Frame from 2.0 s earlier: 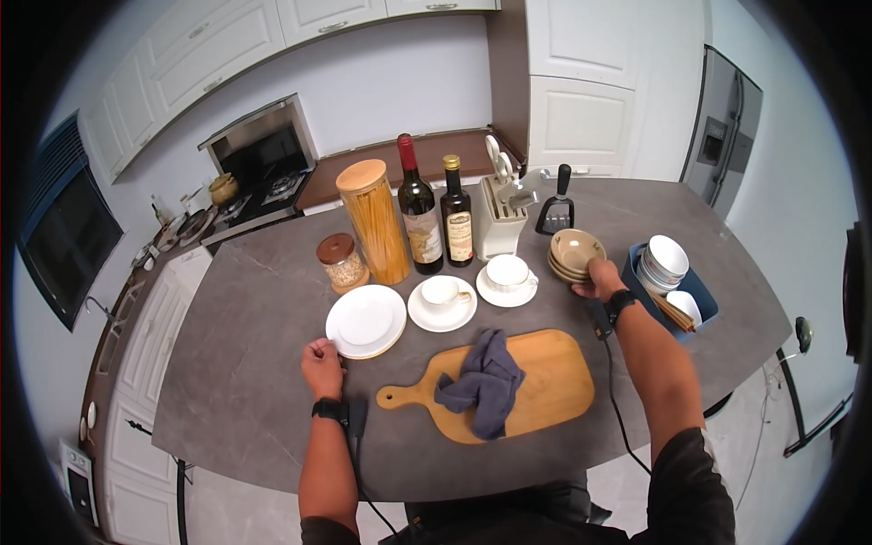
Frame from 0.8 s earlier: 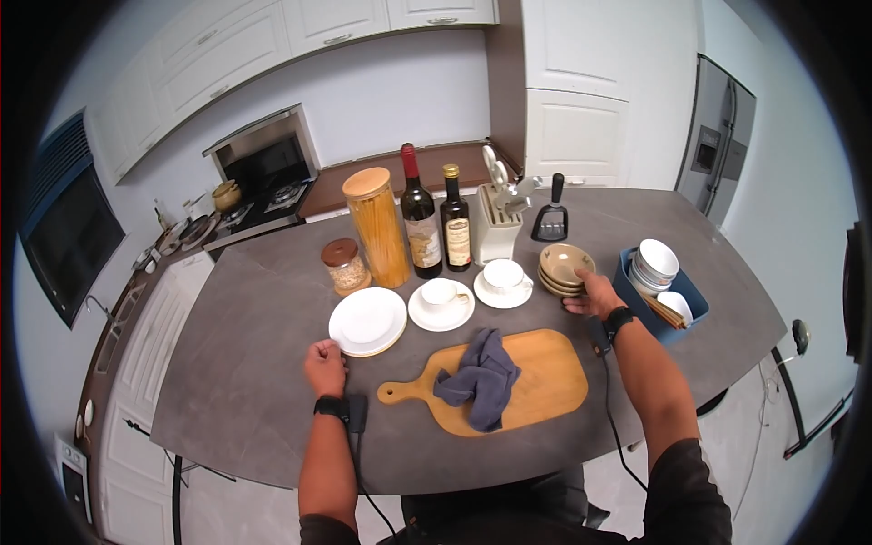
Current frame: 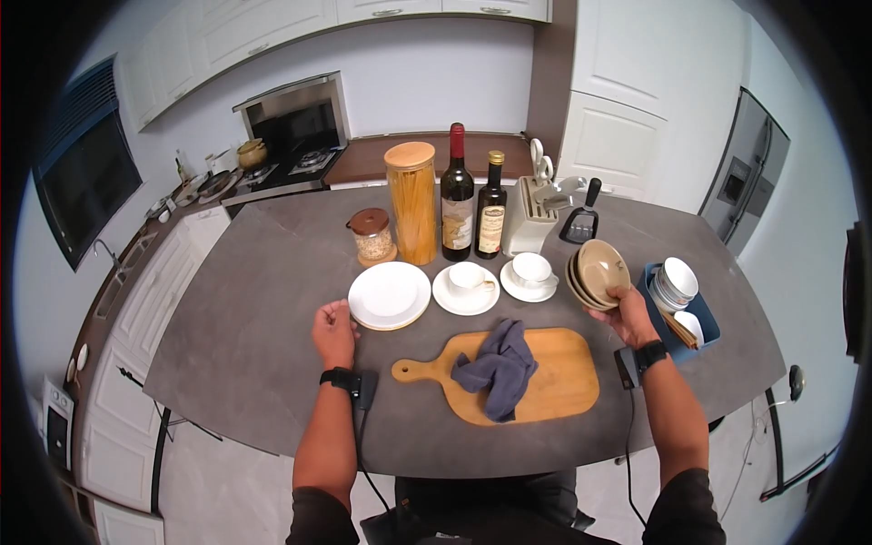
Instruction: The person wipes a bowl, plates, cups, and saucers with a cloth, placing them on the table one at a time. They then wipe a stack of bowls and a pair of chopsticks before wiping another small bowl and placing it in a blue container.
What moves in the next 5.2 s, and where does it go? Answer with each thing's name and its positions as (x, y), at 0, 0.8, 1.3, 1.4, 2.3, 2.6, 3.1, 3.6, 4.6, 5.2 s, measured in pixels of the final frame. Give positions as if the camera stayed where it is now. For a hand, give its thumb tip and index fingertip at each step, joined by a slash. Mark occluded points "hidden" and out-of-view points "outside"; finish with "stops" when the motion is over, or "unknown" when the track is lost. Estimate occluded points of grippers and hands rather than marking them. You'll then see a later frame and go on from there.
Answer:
stack of tan bowls: (598, 275) (429, 342) (383, 334) (359, 320) (313, 287) stops
blue plastic dish bin: (679, 315) (679, 315) (679, 315) (679, 315) (679, 315) (679, 315) (679, 315) (679, 315) (673, 318) (655, 313)
white patterned bowl: (680, 278) (680, 278) (680, 278) (680, 278) (680, 278) (680, 278) (680, 278) (680, 278) (677, 278) (655, 268)
left hand: (343, 302)/(344, 305) (414, 343)/(409, 326) (365, 353)/(373, 324) (345, 341)/(352, 317) (303, 299)/(306, 294) (306, 293)/(307, 290) (303, 290)/(305, 294) (315, 327)/(313, 331) (426, 351)/(424, 348) (429, 353)/(427, 355)
right hand: (613, 289)/(604, 278) (457, 343)/(450, 318) (441, 344)/(450, 319) (461, 347)/(473, 314) (485, 368)/(486, 351) (485, 367)/(487, 350) (487, 366)/(489, 350) (555, 345)/(562, 326) (697, 340)/(690, 348) (675, 329)/(670, 337)

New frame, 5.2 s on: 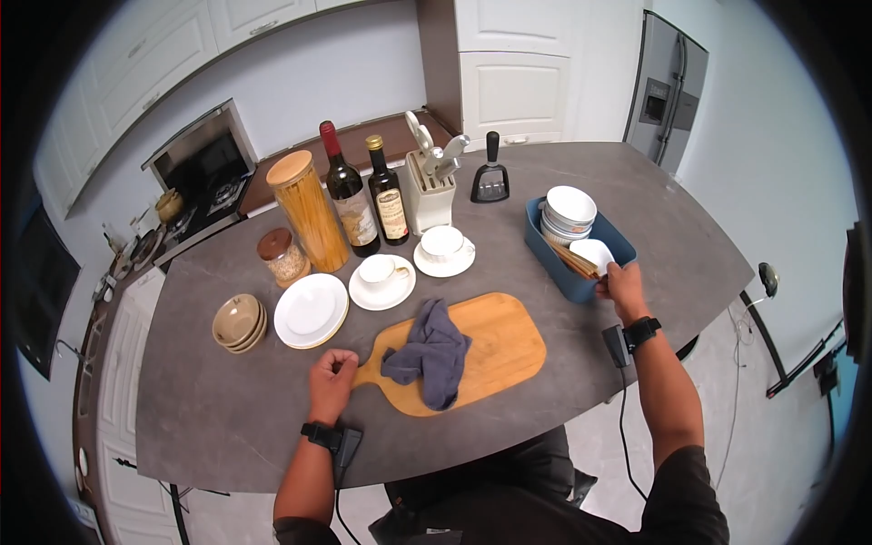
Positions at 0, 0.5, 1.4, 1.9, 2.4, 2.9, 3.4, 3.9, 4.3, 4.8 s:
white patterned bowl: (571, 206) (566, 206) (566, 206) (566, 206) (566, 206) (566, 206) (567, 206) (471, 259) (378, 338) (374, 337)
left hand: (355, 357)/(354, 359) (356, 356)/(354, 360) (357, 350)/(351, 368) (357, 350)/(351, 368) (352, 347)/(350, 365) (352, 349)/(347, 366) (352, 349)/(347, 367) (338, 337)/(339, 341) (338, 327)/(370, 315) (348, 329)/(355, 311)
right hand: (611, 262)/(608, 272) (607, 285)/(616, 282) (578, 313)/(577, 310) (572, 316)/(575, 312) (608, 215)/(611, 222) (586, 214)/(589, 222) (591, 208)/(593, 212) (499, 254)/(505, 248) (402, 326)/(405, 317) (428, 371)/(421, 343)

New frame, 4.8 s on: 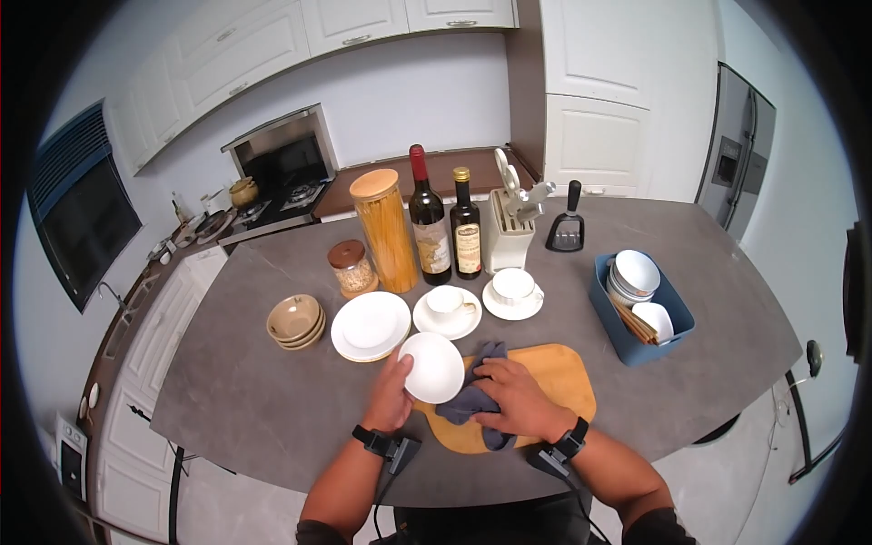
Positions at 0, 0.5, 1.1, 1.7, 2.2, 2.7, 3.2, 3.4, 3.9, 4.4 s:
white patterned bowl: (431, 368) (453, 378) (452, 376) (444, 370) (447, 363) (456, 304) (446, 323) (441, 323) (457, 372) (474, 371)
dark gray cloth: (480, 394) (492, 392) (490, 397) (442, 384) (445, 368) (451, 310) (454, 327) (455, 331) (456, 380) (474, 375)
left hand: (408, 356)/(418, 339) (442, 371)/(444, 348) (441, 370)/(444, 347) (427, 359)/(444, 347) (422, 359)/(439, 345) (488, 427)/(468, 361) (490, 429)/(468, 360) (490, 426)/(469, 358) (445, 387)/(447, 353) (467, 369)/(470, 347)
right hand: (477, 411)/(477, 383) (494, 390)/(487, 366) (497, 394)/(489, 368) (459, 405)/(433, 374) (456, 409)/(442, 384) (445, 344)/(448, 327) (441, 345)/(453, 331) (439, 352)/(452, 333) (475, 420)/(459, 395) (472, 420)/(470, 380)

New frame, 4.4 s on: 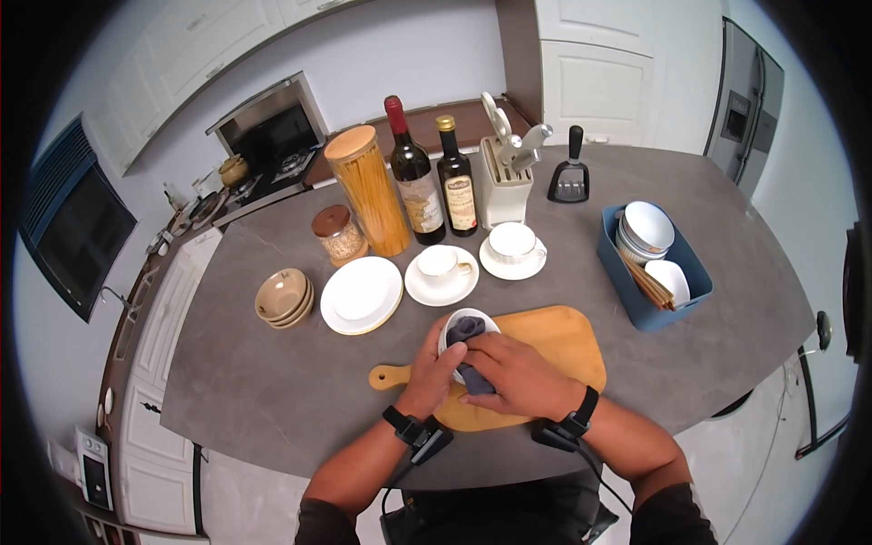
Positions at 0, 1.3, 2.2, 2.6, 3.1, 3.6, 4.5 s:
white patterned bowl: (469, 343) (463, 348) (466, 357) (473, 358) (466, 347) (476, 368) (476, 373)
dark gray cloth: (469, 349) (473, 355) (485, 346) (496, 337) (494, 343) (482, 329) (467, 333)
left hand: (460, 343)/(464, 316) (446, 340)/(458, 316) (454, 354)/(460, 319) (463, 359)/(469, 319) (467, 363)/(458, 314) (460, 358)/(471, 326) (459, 362)/(472, 328)
right hand: (467, 401)/(462, 357) (473, 399)/(472, 362) (478, 354)/(483, 311) (491, 348)/(491, 314) (485, 348)/(490, 317) (497, 352)/(478, 315) (489, 356)/(467, 324)

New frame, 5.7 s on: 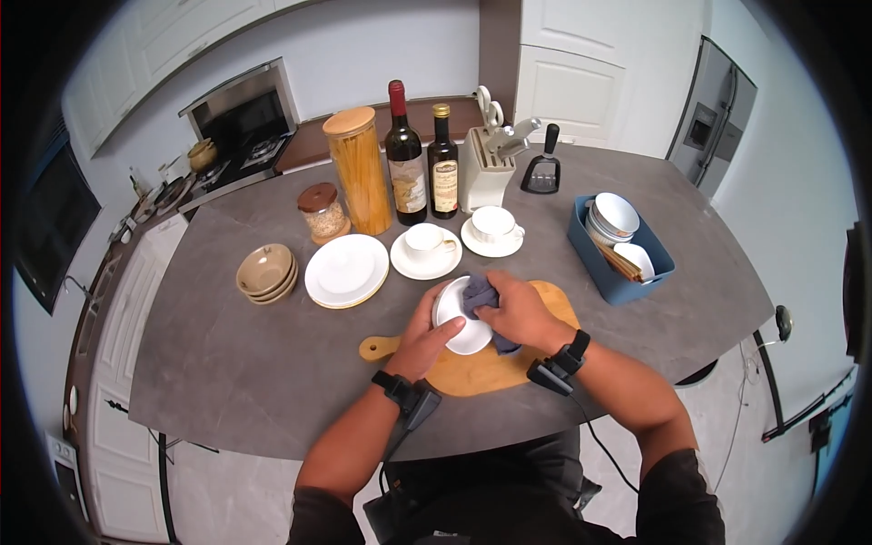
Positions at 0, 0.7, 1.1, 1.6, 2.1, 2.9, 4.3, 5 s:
white patterned bowl: (463, 315) (461, 315) (468, 332) (466, 324) (453, 303) (450, 301) (466, 318) (455, 301)
dark gray cloth: (482, 301) (485, 302) (459, 294) (460, 286) (481, 279) (470, 306) (503, 289) (499, 286)
left hand: (459, 315)/(455, 283) (463, 316)/(456, 283) (465, 321)/(466, 297) (460, 318)/(456, 284) (439, 297)/(444, 278) (434, 295)/(443, 279) (440, 299)/(453, 294) (426, 290)/(437, 286)
right hand: (481, 310)/(482, 287) (483, 312)/(481, 288) (483, 315)/(462, 290) (482, 309)/(469, 276) (486, 303)/(491, 266) (496, 334)/(471, 312) (490, 305)/(486, 288) (484, 301)/(481, 283)

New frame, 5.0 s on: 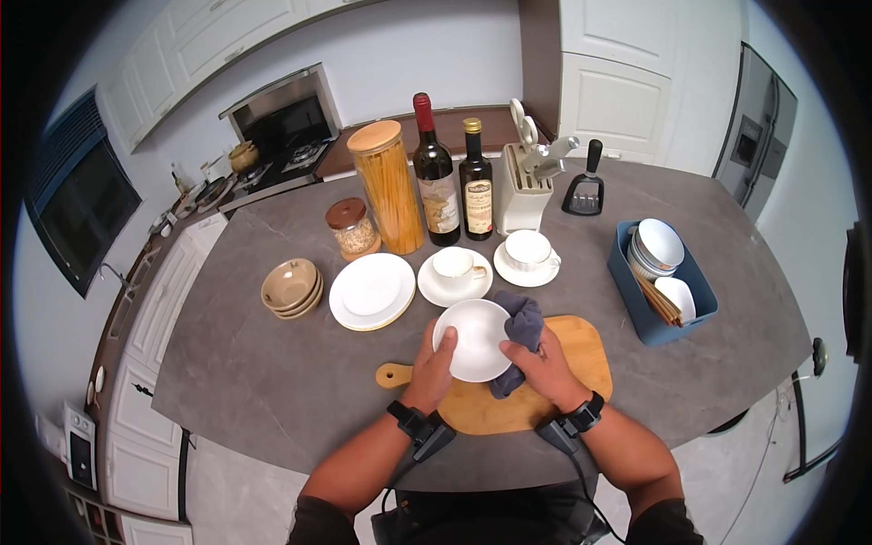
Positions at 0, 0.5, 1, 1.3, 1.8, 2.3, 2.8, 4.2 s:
dark gray cloth: (522, 328) (523, 327) (524, 329) (529, 331) (530, 328) (526, 347) (519, 352) (525, 347)
right hand: (504, 344)/(504, 323) (506, 347)/(506, 323) (506, 347)/(503, 322) (513, 344)/(508, 322) (513, 342)/(508, 322) (528, 317)/(504, 326) (518, 329)/(501, 335) (527, 324)/(511, 327)

